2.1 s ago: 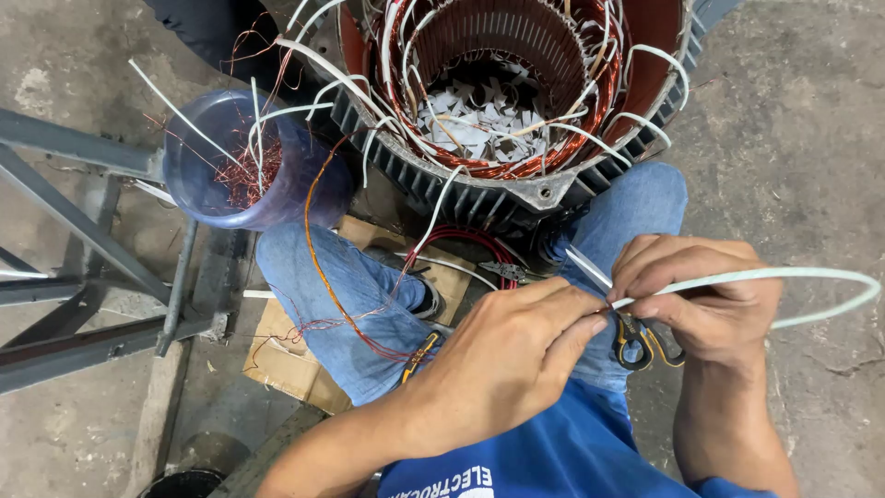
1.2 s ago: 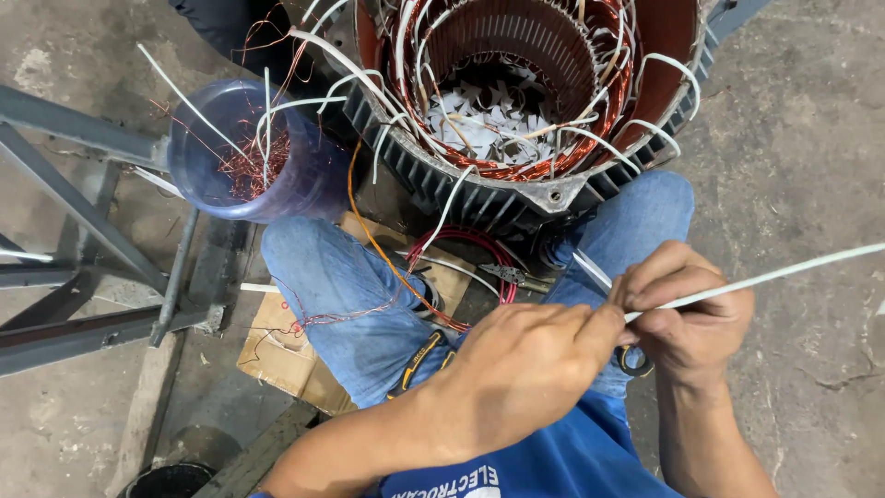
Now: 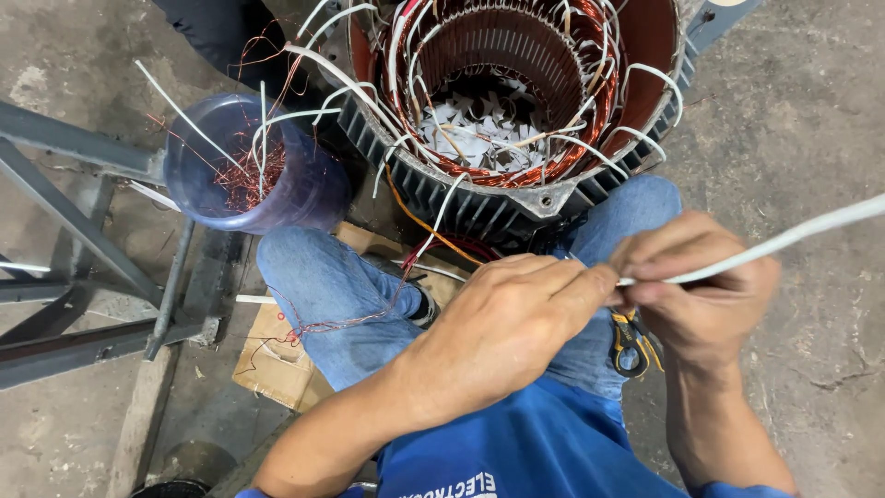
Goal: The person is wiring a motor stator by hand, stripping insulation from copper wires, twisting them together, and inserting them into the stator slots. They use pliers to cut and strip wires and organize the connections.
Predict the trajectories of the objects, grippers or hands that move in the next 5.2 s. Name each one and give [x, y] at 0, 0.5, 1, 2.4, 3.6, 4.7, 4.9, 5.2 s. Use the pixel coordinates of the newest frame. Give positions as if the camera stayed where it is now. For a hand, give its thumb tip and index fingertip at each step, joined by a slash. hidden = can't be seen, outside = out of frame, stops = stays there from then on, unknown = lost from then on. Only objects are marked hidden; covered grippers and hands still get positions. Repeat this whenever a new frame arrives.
long white insulating sleeve: [788, 238] [678, 35] [597, 51] outside outside [300, 102] outside outside
twisted copper lead wire: [470, 257] [513, 227] [554, 197] [521, 204] [510, 224] [454, 254] [391, 287] [357, 299]
left hand: [603, 306]/[607, 289] [624, 130]/[616, 25] outside outside/[506, 15] outside/[471, 58] [328, 151]/[379, 180] outside/[106, 272] outside/[89, 330]
right hand: [632, 292]/[638, 270] [557, 217]/[519, 216] [547, 215]/[511, 225] [525, 212]/[514, 202] [511, 236]/[502, 268] [459, 254]/[455, 266] [405, 292]/[395, 288] [364, 293]/[369, 297]

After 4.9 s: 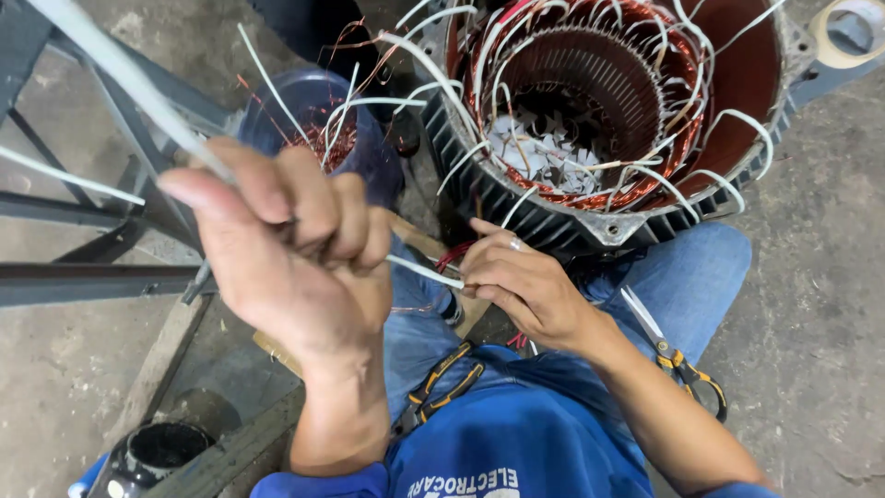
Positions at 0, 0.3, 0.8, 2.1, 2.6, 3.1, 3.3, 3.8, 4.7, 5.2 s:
long white insulating sleeve: [194, 145] [110, 225] [154, 253] [198, 384] [375, 366] [473, 338] [475, 336] [478, 310] [288, 362] [190, 311]
twisted copper lead wire: [466, 286] [429, 291] [428, 290] [455, 246] [501, 238] [503, 303] [505, 311] [496, 294] [602, 207] [558, 288]
left hand: [174, 198]/[277, 224] [125, 274]/[230, 271] [161, 290]/[258, 283] [117, 437]/[144, 404] [406, 400]/[432, 397] [475, 358]/[467, 352] [470, 345]/[475, 357] [478, 319]/[471, 335] [403, 314]/[423, 281] [165, 313]/[237, 312]
right hand: [483, 294]/[467, 288] [440, 288]/[438, 292] [430, 290]/[426, 286] [473, 266]/[459, 226] [511, 235]/[496, 228] [512, 296]/[506, 291] [532, 307]/[514, 297] [518, 280]/[508, 277] [461, 313]/[457, 246] [416, 323]/[391, 294]

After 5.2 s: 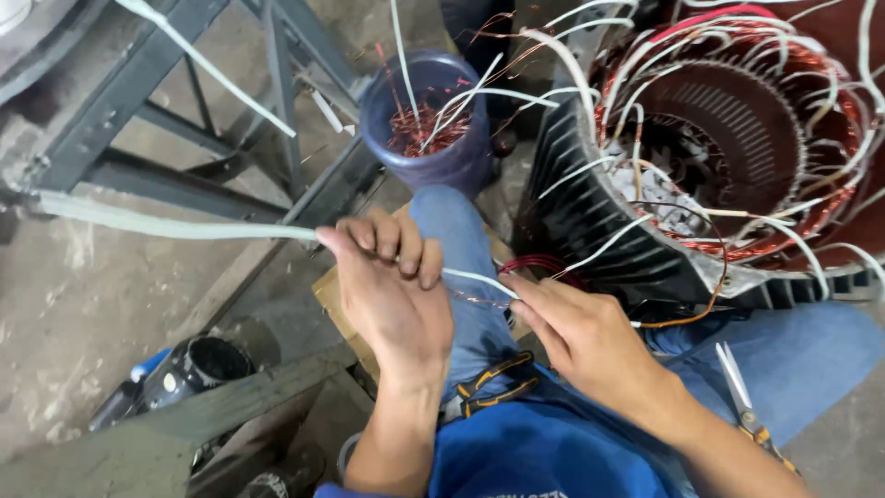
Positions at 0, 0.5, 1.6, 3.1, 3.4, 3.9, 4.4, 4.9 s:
long white insulating sleeve: [332, 238] [379, 208] [450, 274] [433, 291] [446, 274] [393, 248] [371, 255] [432, 270]
twisted copper lead wire: [698, 315] [677, 320] [727, 283] [433, 291] [446, 274] [501, 314] [501, 319] [527, 298]
left hand: [317, 232]/[373, 250] [383, 217]/[437, 253] [409, 237]/[436, 198] [289, 277]/[360, 314] [393, 260]/[454, 269] [394, 252]/[444, 291] [331, 257]/[404, 290] [463, 281]/[524, 300]
right hand: [519, 311]/[501, 276] [508, 302]/[503, 303] [549, 310]/[539, 283] [594, 294]/[615, 300] [574, 324]/[583, 268] [537, 333]/[559, 328] [515, 327]/[531, 326] [537, 294]/[543, 322]

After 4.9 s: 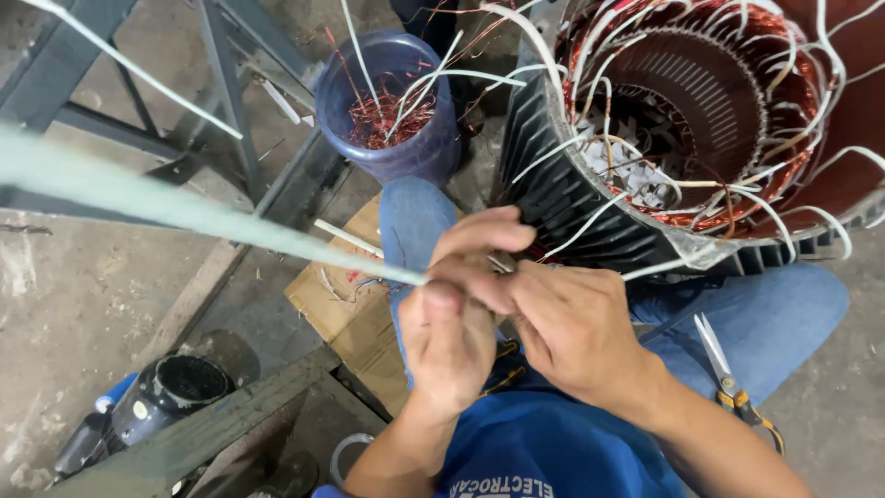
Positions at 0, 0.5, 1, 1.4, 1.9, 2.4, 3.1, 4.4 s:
long white insulating sleeve: [408, 277] [457, 264] [407, 307] [458, 303] [427, 238] [459, 264] [457, 332] [443, 270]
twisted copper lead wire: [512, 297] [529, 251] [494, 315] [486, 304] [511, 261] [496, 256] [486, 335] [479, 260]
left hand: [442, 292]/[510, 304] [319, 268]/[403, 296] [173, 289]/[271, 293] [261, 287]/[352, 291] [433, 255]/[491, 265] [327, 297]/[408, 311] [217, 283]/[314, 301] [269, 321]/[350, 323]
right hand: [521, 288]/[530, 317] [670, 201]/[676, 221] [504, 324]/[508, 291] [510, 301]/[514, 292] [535, 257]/[532, 263] [679, 184]/[681, 203] [517, 330]/[528, 318] [713, 170]/[704, 180]

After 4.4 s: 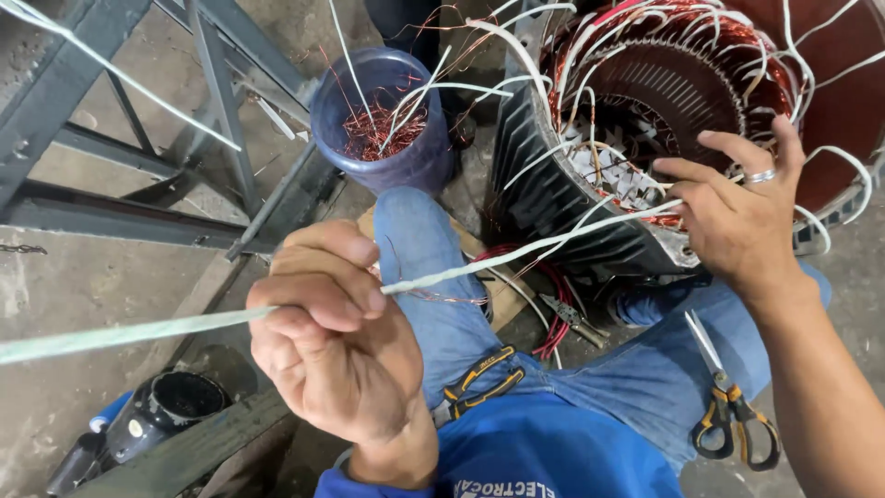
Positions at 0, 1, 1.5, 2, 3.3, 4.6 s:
long white insulating sleeve: [436, 278] [522, 288] [518, 342] [510, 306] [433, 258] [541, 267]
twisted copper lead wire: [470, 268] [522, 288] [518, 342] [510, 306] [433, 258] [541, 267]
left hand: [275, 317]/[349, 322] [443, 245]/[429, 196] [298, 213]/[370, 255] [374, 228]/[434, 267] [168, 326]/[285, 337] [246, 180]/[322, 194]
right hand: [688, 184]/[680, 193] [539, 320]/[536, 278] [516, 345]/[533, 334] [510, 311]/[515, 305] [653, 152]/[652, 172] [574, 270]/[574, 264]

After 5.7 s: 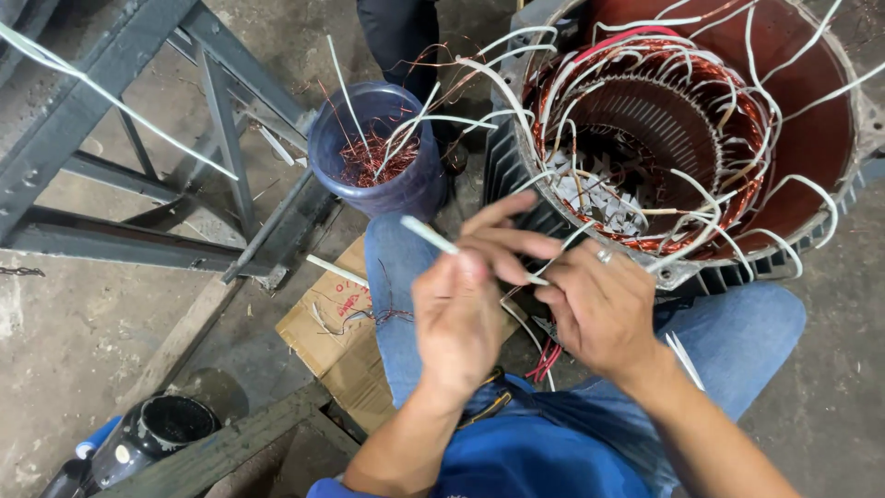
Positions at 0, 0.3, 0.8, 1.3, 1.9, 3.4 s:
long white insulating sleeve: [539, 281] [529, 262] [543, 270] [495, 263] [530, 298] [656, 303]
twisted copper lead wire: [539, 281] [529, 262] [543, 270] [495, 263] [530, 298] [656, 303]
left hand: [472, 262]/[523, 280] [378, 272]/[435, 302] [430, 264]/[484, 261] [313, 258]/[369, 280] [319, 286]/[371, 300] [515, 238]/[540, 270]
right hand: [540, 286]/[553, 281] [612, 247]/[619, 236] [686, 244]/[647, 191] [607, 249]/[616, 241] [810, 260]/outside [559, 296]/[552, 301]

